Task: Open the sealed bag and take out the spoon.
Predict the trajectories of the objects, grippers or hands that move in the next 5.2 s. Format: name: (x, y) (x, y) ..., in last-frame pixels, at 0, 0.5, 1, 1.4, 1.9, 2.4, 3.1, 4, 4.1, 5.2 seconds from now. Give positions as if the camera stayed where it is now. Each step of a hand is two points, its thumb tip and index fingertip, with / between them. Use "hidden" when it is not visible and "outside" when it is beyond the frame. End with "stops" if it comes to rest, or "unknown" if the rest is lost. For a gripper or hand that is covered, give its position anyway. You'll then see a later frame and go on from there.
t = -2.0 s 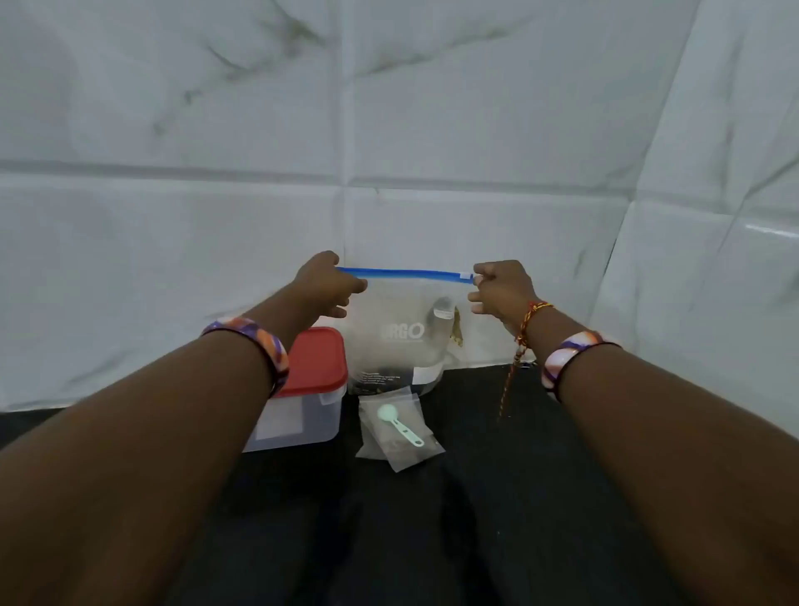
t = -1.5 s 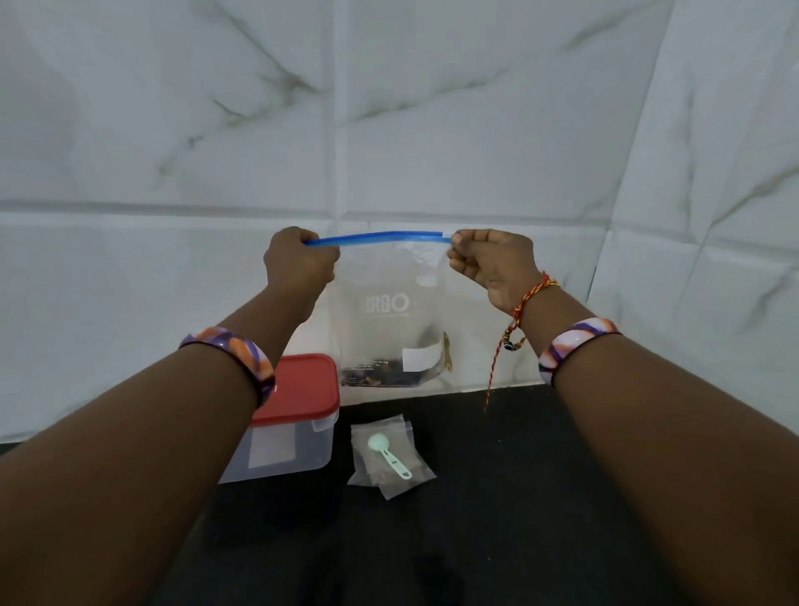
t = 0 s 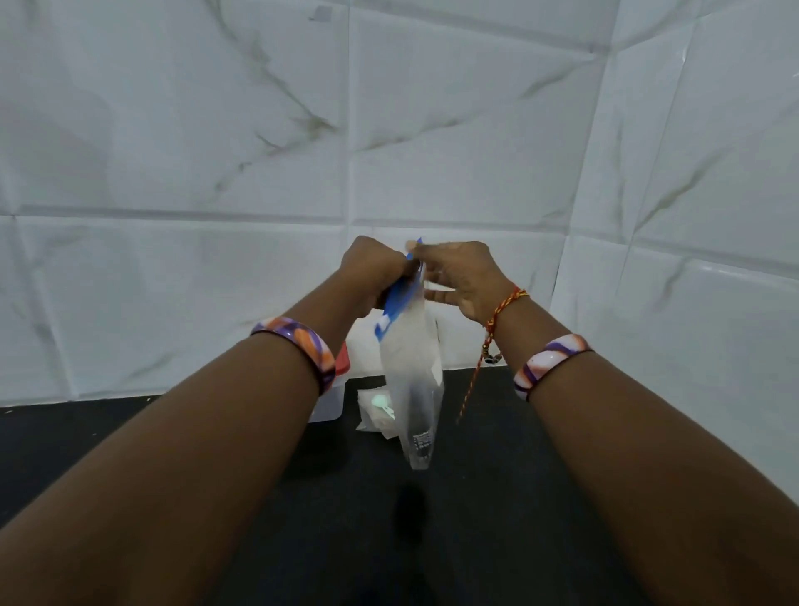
large clear bag with blue zipper: (412, 360) (405, 342) (420, 333) (399, 327) (439, 342) (399, 360) (415, 331) (405, 373) (404, 380) (392, 386)
left hand: (414, 271)/(406, 278) (378, 287)/(379, 278) (410, 262)/(406, 307) (400, 282)/(405, 286) (394, 295)/(399, 301) (372, 311)/(393, 295) (409, 329)/(403, 329) (379, 345)/(392, 343) (383, 348)/(398, 338) (367, 341)/(376, 335)
right hand: (410, 249)/(415, 256) (430, 308)/(419, 311) (449, 260)/(441, 258) (432, 306)/(419, 307) (447, 304)/(444, 300) (412, 302)/(401, 307) (441, 274)/(428, 286) (415, 318)/(400, 319) (415, 325)/(405, 324) (406, 318)/(411, 317)

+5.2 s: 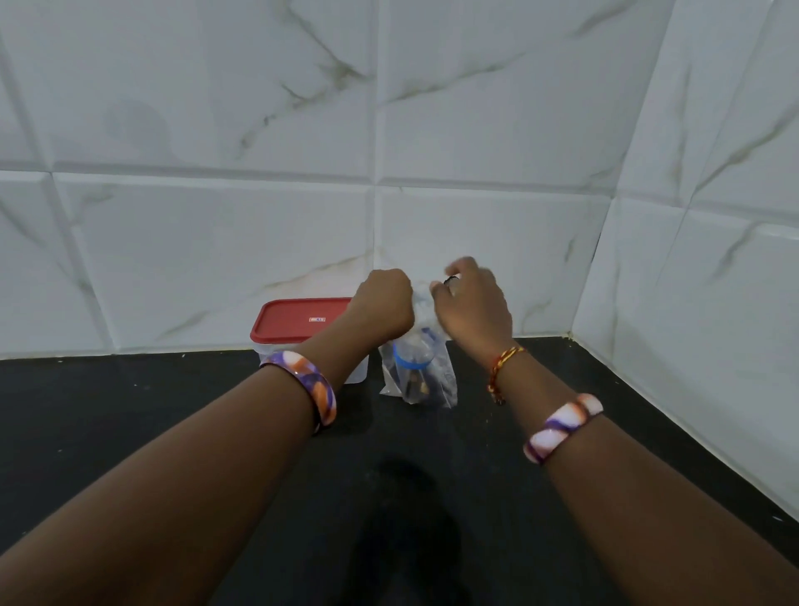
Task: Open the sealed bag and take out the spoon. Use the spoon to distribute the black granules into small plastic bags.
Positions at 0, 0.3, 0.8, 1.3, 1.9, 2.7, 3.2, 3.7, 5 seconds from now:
large clear bag with blue zipper: (418, 350) (400, 349) (346, 367) (343, 401) stops
mint green measuring spoon: (413, 375) (413, 375) (413, 375) (413, 375) (426, 359) (438, 283) (449, 275) (455, 270) (359, 364)
small clear zip pouch: (412, 377) (412, 377) (412, 377) (412, 377) (402, 338) (438, 308) (451, 315) (430, 324) (259, 379)
left hand: (392, 304)/(402, 299) (367, 324)/(391, 307) (344, 390)/(312, 361) (409, 320)/(409, 318) (409, 327)/(409, 331) (408, 279)/(402, 283) (435, 287)/(434, 283) (417, 274)/(414, 276) (311, 363)/(287, 331)
right hand: (434, 281)/(439, 280) (417, 322)/(446, 337) (371, 387)/(363, 348) (418, 332)/(414, 332) (437, 363)/(437, 360) (447, 284)/(444, 276) (431, 261)/(427, 273) (437, 279)/(441, 283) (386, 379)/(364, 377)

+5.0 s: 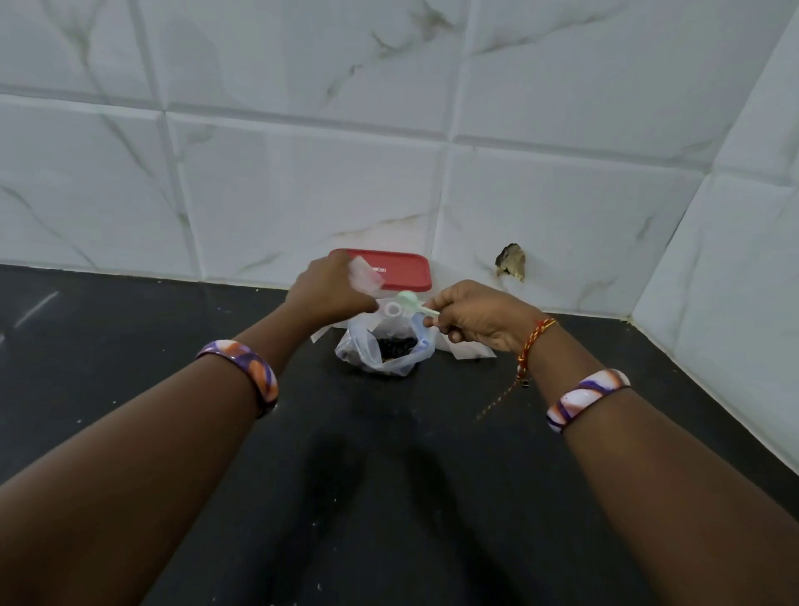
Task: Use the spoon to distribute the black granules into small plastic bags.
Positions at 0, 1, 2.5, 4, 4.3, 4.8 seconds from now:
large clear bag with blue zipper: (386, 341) (423, 360) (412, 335) stops
mint green measuring spoon: (421, 307) hidden (454, 316) (421, 247) (429, 230) (433, 243)
small clear zip pouch: (358, 282) (415, 310) (381, 311) (404, 259) (402, 257) (419, 272)
left hand: (376, 301)/(356, 272) (436, 316)/(419, 302) (409, 325)/(390, 277) (436, 272)/(407, 253) (434, 275)/(409, 242) (423, 296)/(416, 252)
right hand: (443, 325)/(422, 321) (428, 337)/(426, 334) (477, 323)/(473, 323) (454, 248)/(440, 243) (457, 241)/(447, 231) (439, 254)/(444, 241)

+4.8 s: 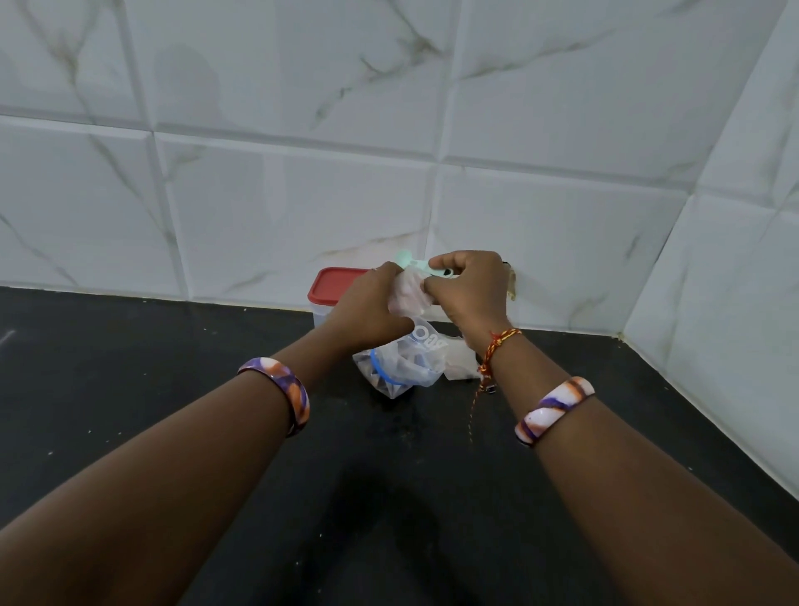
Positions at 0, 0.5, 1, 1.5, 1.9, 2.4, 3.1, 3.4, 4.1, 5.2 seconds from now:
large clear bag with blue zipper: (403, 359) (403, 359) (391, 360) (427, 364) (432, 370) (432, 370) (432, 370) (432, 370) (447, 346) (464, 393)
mint green measuring spoon: (422, 265) (437, 342) (437, 352) (437, 360) (446, 365) (462, 356) (423, 299) (460, 341) hidden (492, 329)
small clear zip pouch: (408, 294) (377, 325) (360, 342) (411, 320) (399, 311) (397, 339) (395, 316) (401, 354) (432, 319) (446, 351)
left hand: (413, 318)/(405, 273) (406, 332)/(380, 324) (378, 356)/(365, 348) (433, 336)/(407, 317) (428, 324)/(395, 297) (421, 357)/(398, 311) (422, 333)/(393, 308) (428, 360)/(398, 339) (456, 327)/(429, 309) (469, 368)/(440, 325)
right hand: (428, 276)/(433, 263) (456, 341)/(454, 337) (403, 353)/(403, 356) (449, 360)/(446, 363) (465, 368)/(463, 370) (484, 358)/(481, 361) (456, 297)/(449, 291) (486, 346)/(483, 344) (462, 363)/(452, 364) (522, 335)/(519, 333)

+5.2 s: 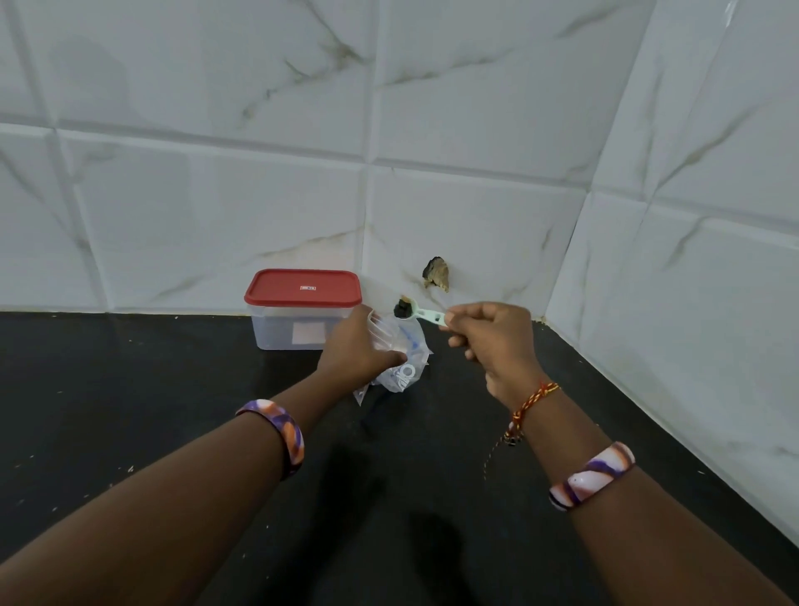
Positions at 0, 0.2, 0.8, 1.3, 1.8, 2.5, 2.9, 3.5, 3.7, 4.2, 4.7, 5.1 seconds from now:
mint green measuring spoon: (422, 314) (402, 308) (419, 362) (398, 375) stops
small clear zip pouch: (383, 340) (380, 335) (361, 378) (356, 412) (378, 429) (375, 438) (376, 436) (374, 448) (374, 441) (372, 437) (372, 443) (376, 436)
left hand: (406, 353)/(377, 316) (413, 342)/(381, 312) (397, 368)/(374, 347) (352, 393)/(354, 384) (367, 403)/(371, 404) (363, 411)/(369, 407) (361, 412)/(369, 408) (372, 417)/(375, 413) (366, 411)/(376, 408) (347, 393)/(376, 404) (371, 413)/(375, 411) (358, 401)/(378, 406)
right hand: (448, 318)/(445, 316) (431, 299)/(419, 298) (435, 374)/(430, 370) (402, 365)/(403, 380) (386, 401)/(386, 399) (380, 408)/(381, 404) (390, 404)/(381, 398) (376, 417)/(374, 410) (381, 409)/(377, 404) (393, 399)/(379, 404) (379, 413)/(374, 409) (394, 400)/(379, 407)

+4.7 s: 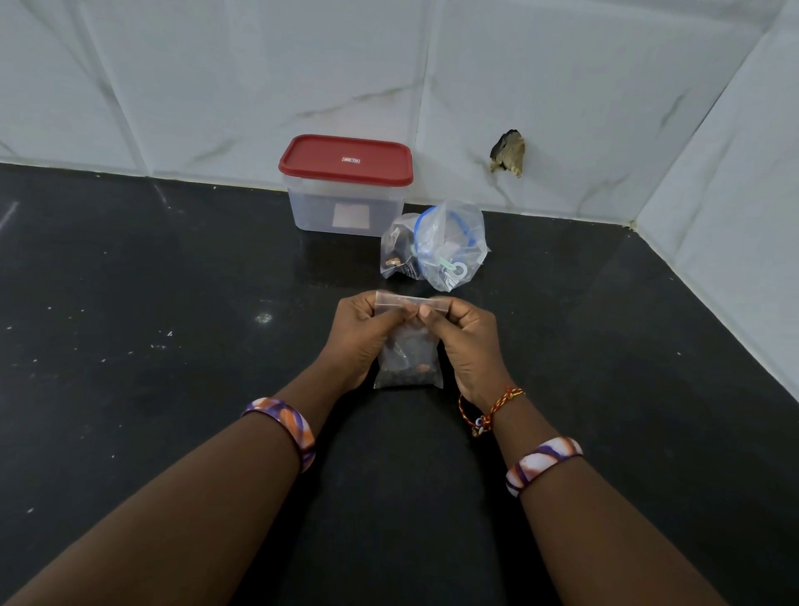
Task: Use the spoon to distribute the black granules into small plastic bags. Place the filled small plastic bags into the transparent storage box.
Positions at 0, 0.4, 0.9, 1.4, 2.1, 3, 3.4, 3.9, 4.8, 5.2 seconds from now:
small clear zip pouch: (409, 341) (414, 334) (393, 306) (323, 219) hidden (338, 235) stops
small clear zip pouch: hidden hidden hidden hidden hidden (475, 151) (477, 110) (476, 144) (468, 141) (460, 145)
left hand: (412, 309)/(416, 308) (398, 295)/(420, 303) (363, 278)/(349, 265) (313, 254)/(312, 245) (444, 163)/(451, 165) (446, 121)/(455, 136) (448, 106)/(442, 113) (475, 128)/(461, 128) (478, 189)/(471, 93) (451, 174)/(472, 139)
right hand: (420, 311)/(415, 306) (439, 298)/(421, 304) (390, 332)/(414, 281) (344, 255)/(326, 245) (466, 163)/(458, 160) (501, 137)/(489, 134) (509, 82)/(515, 79) (473, 97)/(477, 104) (492, 127)/(507, 115) (468, 173)/(451, 162)

